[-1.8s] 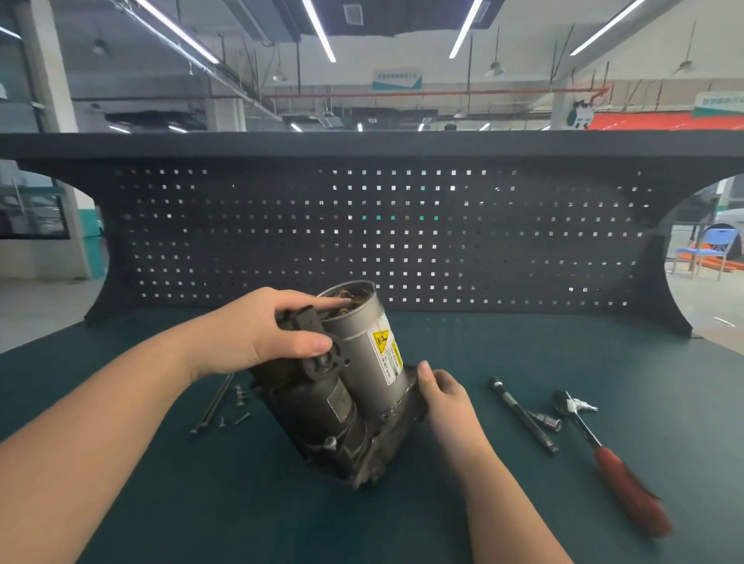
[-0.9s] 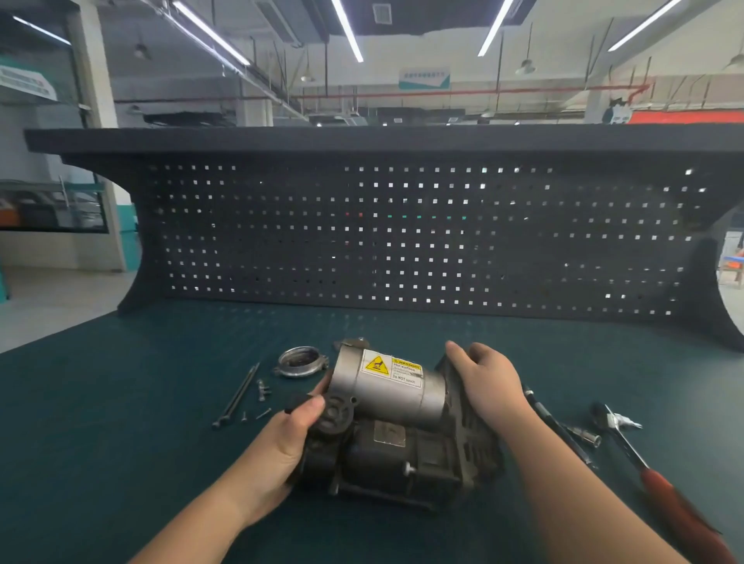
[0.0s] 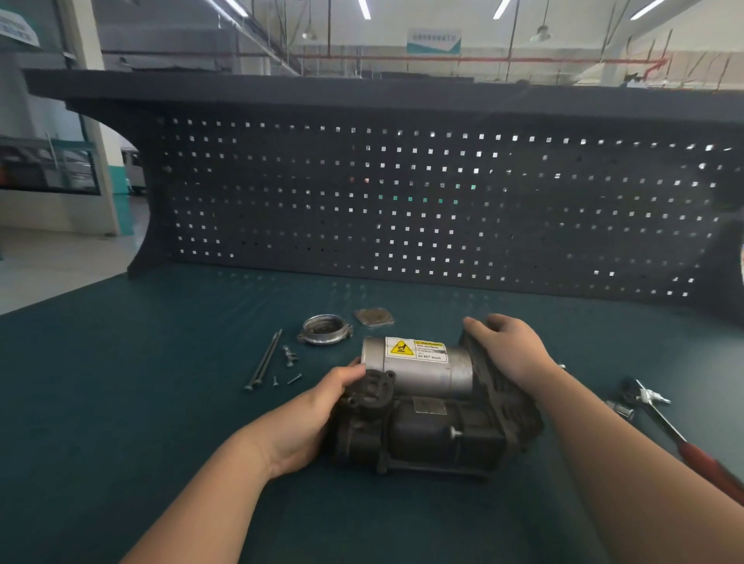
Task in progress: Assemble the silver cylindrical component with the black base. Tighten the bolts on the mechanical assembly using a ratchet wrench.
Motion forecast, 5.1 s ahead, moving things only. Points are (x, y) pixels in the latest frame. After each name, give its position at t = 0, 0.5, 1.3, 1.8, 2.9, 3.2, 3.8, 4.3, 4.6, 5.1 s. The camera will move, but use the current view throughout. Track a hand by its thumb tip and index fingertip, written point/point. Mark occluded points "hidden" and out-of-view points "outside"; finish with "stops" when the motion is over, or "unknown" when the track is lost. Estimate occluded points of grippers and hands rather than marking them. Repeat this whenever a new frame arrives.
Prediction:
black compressor assembly with silver cylinder: (428, 409) (425, 409) (429, 406) (433, 409) (409, 406) stops
red-handled ratchet wrench: (688, 450) (688, 450) (688, 450) (688, 450) (691, 421) (677, 395) (609, 465) (582, 481) (613, 485) (602, 486)
silver bit socket: (657, 398) (657, 398) (657, 398) (657, 398) (668, 379) (576, 276) (527, 322) (502, 337) hidden hidden
left hand: (377, 368)/(394, 368) (364, 358)/(377, 327) (403, 397)/(388, 369) (398, 394)/(386, 373) (596, 418)/(650, 427) (540, 319)/(547, 300) (528, 324)/(541, 306) (500, 345)/(510, 332) (512, 361)/(522, 324) (498, 362)/(503, 360)
right hand: (465, 317)/(479, 346) (442, 318)/(448, 323) (402, 419)/(409, 384) (403, 419)/(411, 385) (675, 418)/(673, 418) (620, 301)/(620, 343) (572, 318)/(556, 364) (532, 335)/(510, 386) (552, 335)/(546, 380) (531, 360)/(509, 396)

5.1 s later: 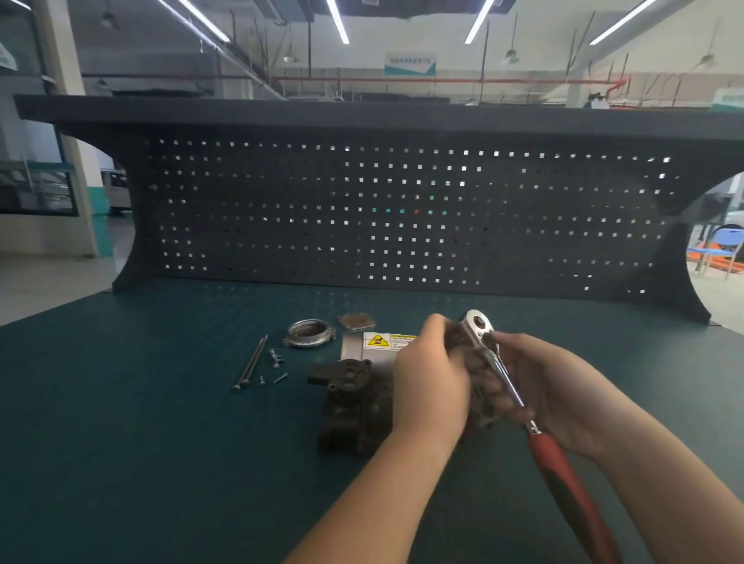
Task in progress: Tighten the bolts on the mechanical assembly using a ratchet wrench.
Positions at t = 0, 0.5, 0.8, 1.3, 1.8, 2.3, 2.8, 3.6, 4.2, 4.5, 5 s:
red-handled ratchet wrench: (536, 434) (567, 431) (562, 437) (560, 440) (585, 438) (594, 431) (590, 425) (694, 384) (678, 430) (695, 429) (651, 371)
steel extension bar: (552, 384) (552, 384) (552, 384) (552, 384) (552, 384) (552, 384) (552, 384) (552, 384) (552, 384) (558, 369) (568, 346)
silver bit socket: hidden hidden hidden hidden (481, 341) (487, 336) (490, 335) (450, 319) hidden hidden hidden
left hand: (459, 346)/(463, 344) (480, 348)/(479, 339) (477, 346)/(478, 342) (477, 349)/(485, 351) (484, 348)/(489, 330) (481, 340)/(478, 346) (480, 315)/(484, 370) (453, 324)/(450, 311) (522, 385)/(517, 383) (540, 357)/(529, 360) (570, 322)/(549, 323)
right hand: (483, 339)/(466, 371) (491, 325)/(500, 379) (486, 328)/(505, 383) (489, 331)/(510, 388) (501, 338)/(490, 368) (523, 324)/(495, 361) (517, 323)/(507, 366) (643, 265)/(646, 300) (590, 381)/(599, 386) (596, 370)/(605, 384) (606, 353)/(613, 369)

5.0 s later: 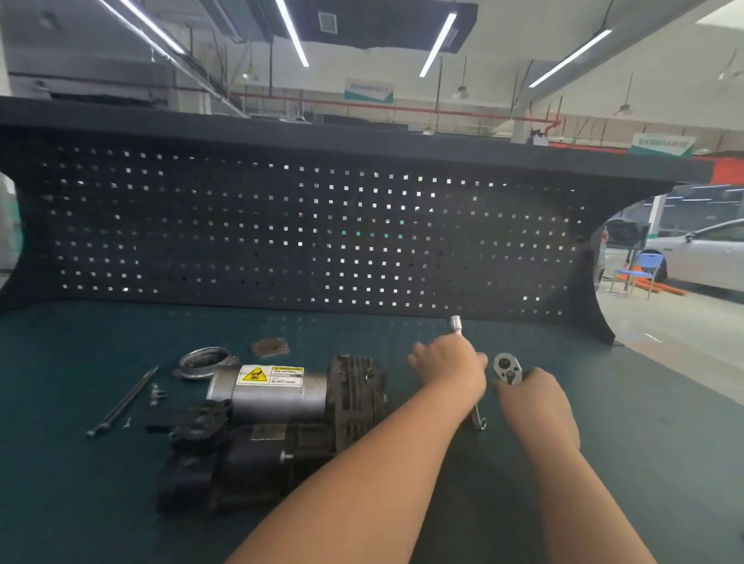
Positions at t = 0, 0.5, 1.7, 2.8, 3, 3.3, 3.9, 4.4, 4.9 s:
red-handled ratchet wrench: (523, 401) (481, 421) (451, 467) (509, 436) (529, 424) (533, 429) (508, 444) (499, 446) (500, 445)
steel extension bar: (467, 372) (287, 299) (339, 375) (416, 336) (477, 296) (483, 305) (421, 332) (414, 334) (415, 334)
silver bit socket: hidden (412, 452) (412, 452) (412, 452) (412, 452) (370, 435) (243, 382) (234, 465) (259, 464)
left hand: (468, 348)/(452, 349) (293, 302)/(315, 292) (345, 375)/(362, 346) (338, 339)/(354, 317) (408, 423)/(440, 406) (417, 437)/(425, 432) (252, 377)/(252, 369) (235, 461)/(223, 467) (254, 457)/(235, 470)
right hand: (499, 380)/(506, 396) (451, 323)/(458, 326) (409, 347)/(404, 375) (489, 318)/(505, 349) (539, 308)/(547, 347) (542, 316)/(545, 351) (487, 325)/(493, 346) (476, 321)/(480, 353) (478, 319)/(487, 358)

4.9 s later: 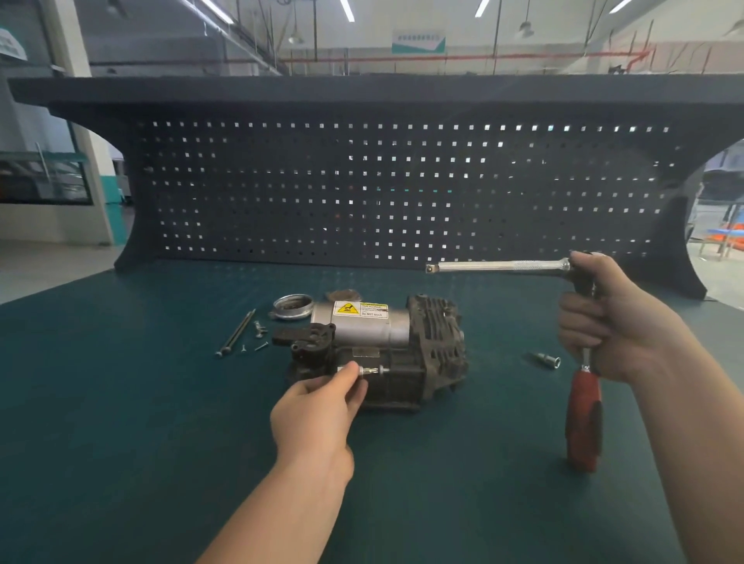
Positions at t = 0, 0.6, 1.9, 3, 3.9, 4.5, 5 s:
red-handled ratchet wrench: (585, 365) (583, 366) (581, 358) (575, 364) (551, 352) (504, 387) (494, 396)
steel extension bar: (500, 266) (491, 270) (477, 286) (463, 290) (529, 249) (474, 302) (464, 312)
silver bit socket: (365, 371) (365, 370) (395, 312) (390, 312) (457, 226) (414, 271) (409, 278)
left hand: (358, 368)/(345, 376) (348, 363)/(341, 377) (396, 319)/(405, 317) (394, 314)/(398, 293) (345, 368)/(340, 326) (347, 355)/(331, 317) (344, 352)/(330, 322)
right hand: (564, 252)/(575, 286) (557, 255)/(567, 280) (548, 260)/(576, 284) (528, 260)/(540, 288) (592, 252)/(588, 282) (526, 313)/(514, 333) (520, 331)/(493, 339)

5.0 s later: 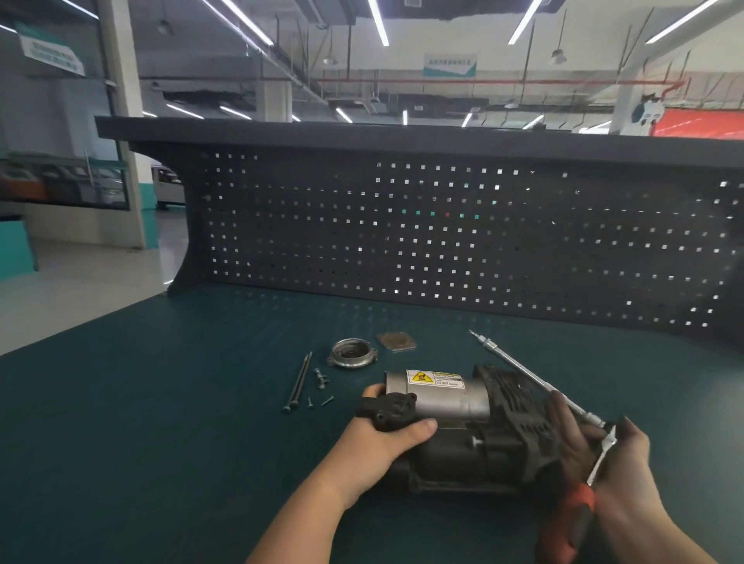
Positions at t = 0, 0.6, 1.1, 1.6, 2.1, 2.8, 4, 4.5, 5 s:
black compressor assembly with silver cylinder: (459, 433) (432, 420) (469, 392) (520, 401) (544, 416) (553, 419) (554, 412) (567, 414) (574, 414)
red-handled ratchet wrench: (585, 486) (522, 510) (511, 514) (536, 548) (603, 561) outside outside outside outside
steel extension bar: (545, 385) (535, 404) (578, 431) (626, 487) (693, 477) outside (693, 358) (666, 352) (723, 368)
silver bit socket: (481, 340) (479, 343) (532, 360) (571, 390) (620, 426) (675, 402) (614, 454) (622, 456) (644, 466)
left hand: (432, 431)/(410, 391) (415, 414)/(413, 366) (478, 368)/(475, 320) (566, 394)/(572, 328) (576, 421)/(589, 322) (642, 439)/(623, 324) (577, 408)/(608, 372) (583, 384)/(599, 379) (621, 400)/(642, 384)
right hand: (612, 415)/(581, 421) (584, 438)/(564, 460) (606, 469)/(583, 492) (633, 482)/(574, 478) (700, 470)/(656, 464) outside (697, 242)/(656, 203) (608, 225)/(591, 185) (697, 227)/outside

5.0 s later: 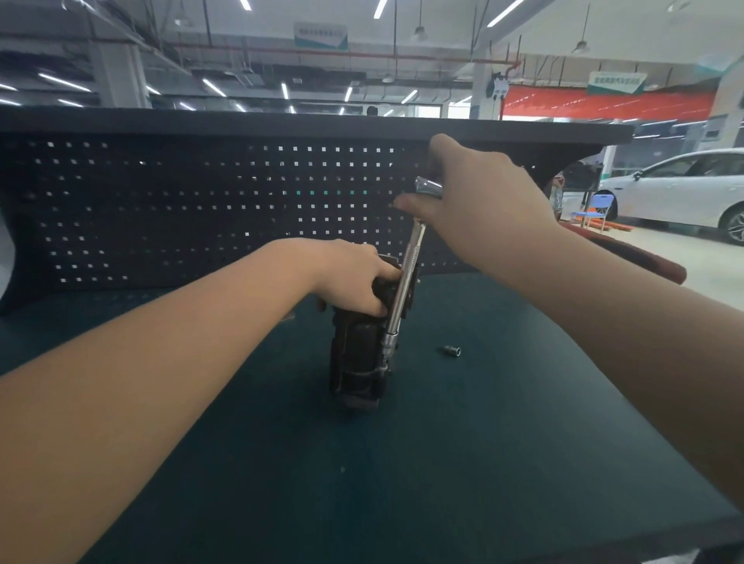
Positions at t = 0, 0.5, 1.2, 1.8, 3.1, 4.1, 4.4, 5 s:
red-handled ratchet wrench: (558, 228) (509, 250) (511, 389) (427, 401) (414, 405) stops
steel extension bar: (406, 277) (378, 313) (472, 320) (417, 358) (425, 365) hidden hidden hidden
silver bit socket: (387, 349) (369, 383) (427, 294) (397, 352) hidden hidden hidden hidden
left hand: (393, 315)/(410, 302) (385, 341)/(388, 286) (379, 312)/(392, 279) (391, 309)/(400, 271) (389, 302)/(391, 272) (381, 280)/(379, 277) (383, 285)/(374, 272) (396, 292)/(376, 272)
right hand: (397, 191)/(439, 172) (364, 232)/(394, 215) (512, 352)/(508, 354) (442, 343)/(453, 346) (326, 362)/(370, 321) (366, 371)/(383, 363) (366, 371)/(381, 365) (369, 370)/(397, 376)

